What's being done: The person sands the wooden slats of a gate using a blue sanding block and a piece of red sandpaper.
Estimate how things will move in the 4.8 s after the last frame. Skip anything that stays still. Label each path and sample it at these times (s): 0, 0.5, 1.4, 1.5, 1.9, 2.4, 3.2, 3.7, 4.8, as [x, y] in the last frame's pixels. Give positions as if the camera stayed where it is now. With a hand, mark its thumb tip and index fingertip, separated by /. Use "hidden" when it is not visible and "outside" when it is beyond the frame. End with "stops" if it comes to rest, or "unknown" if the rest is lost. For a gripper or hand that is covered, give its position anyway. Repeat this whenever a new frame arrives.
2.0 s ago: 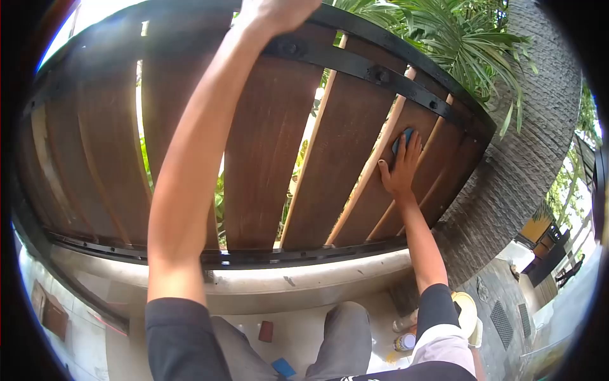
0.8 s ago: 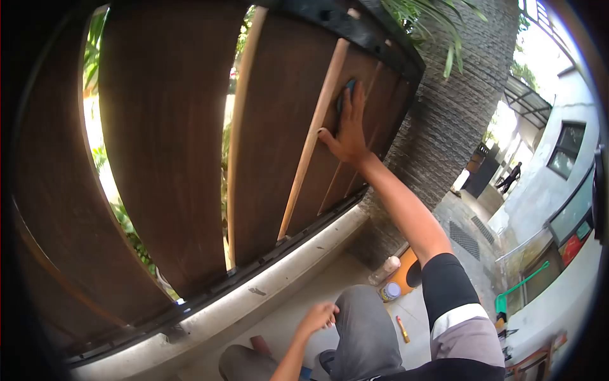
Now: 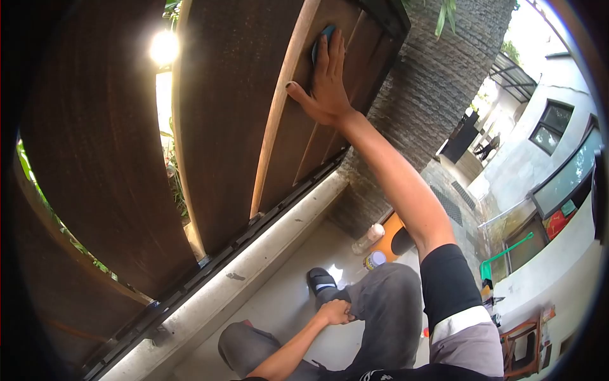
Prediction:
blue sanding block: [324, 46] [309, 88] [288, 168] [287, 168] [283, 168] [282, 168] [280, 168] hidden [279, 168]
left hand: [353, 318]/[342, 315] [347, 326]/[335, 328] [308, 293]/[299, 295] [317, 282]/[310, 281] [368, 269]/[363, 267] [376, 266]/[373, 263] [369, 279]/[367, 275] [367, 284]/[367, 277] [367, 300]/[369, 286]
right hand: [281, 91]/[323, 36] [276, 131]/[310, 80] [273, 196]/[285, 162] [273, 196]/[284, 162] [269, 196]/[278, 163] stops

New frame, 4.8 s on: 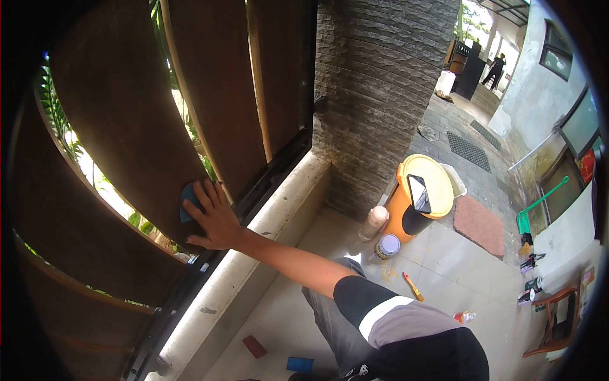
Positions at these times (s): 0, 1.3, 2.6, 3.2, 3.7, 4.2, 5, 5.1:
blue sanding block: [191, 202] [109, 70] [163, 160] [137, 125] [140, 127] [135, 121] [106, 82] [140, 152]
left hand: outside [278, 310]/[278, 308] [291, 324]/[287, 319] [288, 324]/[284, 318] [278, 324]/[274, 319] [282, 324]/[277, 318] stops
right hand: [186, 240]/[182, 199] [109, 120]/[106, 62] [162, 182]/[153, 164] [135, 150]/[126, 128] [138, 150]/[128, 135] [131, 144]/[121, 123] [102, 111]/[99, 86] [139, 175]/[130, 156]

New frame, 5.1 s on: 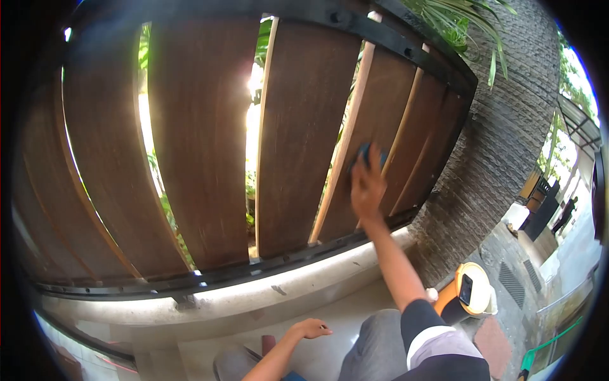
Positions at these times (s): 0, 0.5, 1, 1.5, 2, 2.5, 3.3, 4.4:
blue sanding block: [369, 158] [392, 103] [357, 191] [358, 200] [356, 203] [361, 212] [380, 161] [406, 97]
left hand: [332, 333]/[325, 331] [335, 334]/[328, 329] [362, 350]/[362, 343] [368, 357]/[362, 350] [356, 347]/[342, 341] [335, 356]/[323, 352] [356, 369]/[340, 369] outside/[340, 380]
right hand: [357, 168]/[360, 155] [380, 110]/[384, 96] [344, 199]/[351, 186] [342, 211]/[349, 198] [345, 211]/[355, 198] [356, 217]/[360, 207] [372, 170]/[378, 157] [397, 107]/[397, 92]

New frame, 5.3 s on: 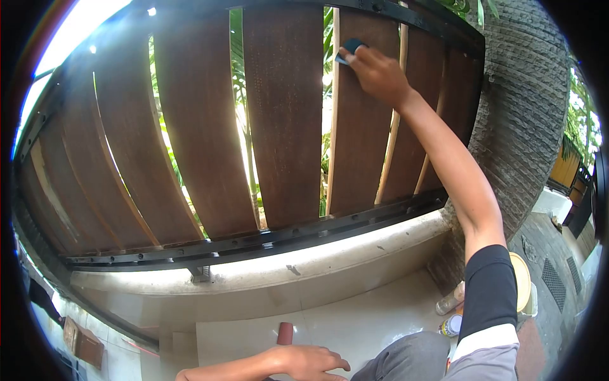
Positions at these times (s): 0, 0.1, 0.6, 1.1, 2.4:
blue sanding block: [350, 51] [382, 33] [350, 70] [352, 89] [345, 165]
left hand: outside/[344, 367] outside/[344, 370] outside/[342, 369] [402, 305]/[395, 304] [455, 360]/[461, 350]
right hand: [364, 52]/[353, 42] [370, 49]/[362, 36] [360, 81]/[347, 72] [368, 89]/[357, 74] [359, 161]/[337, 162]

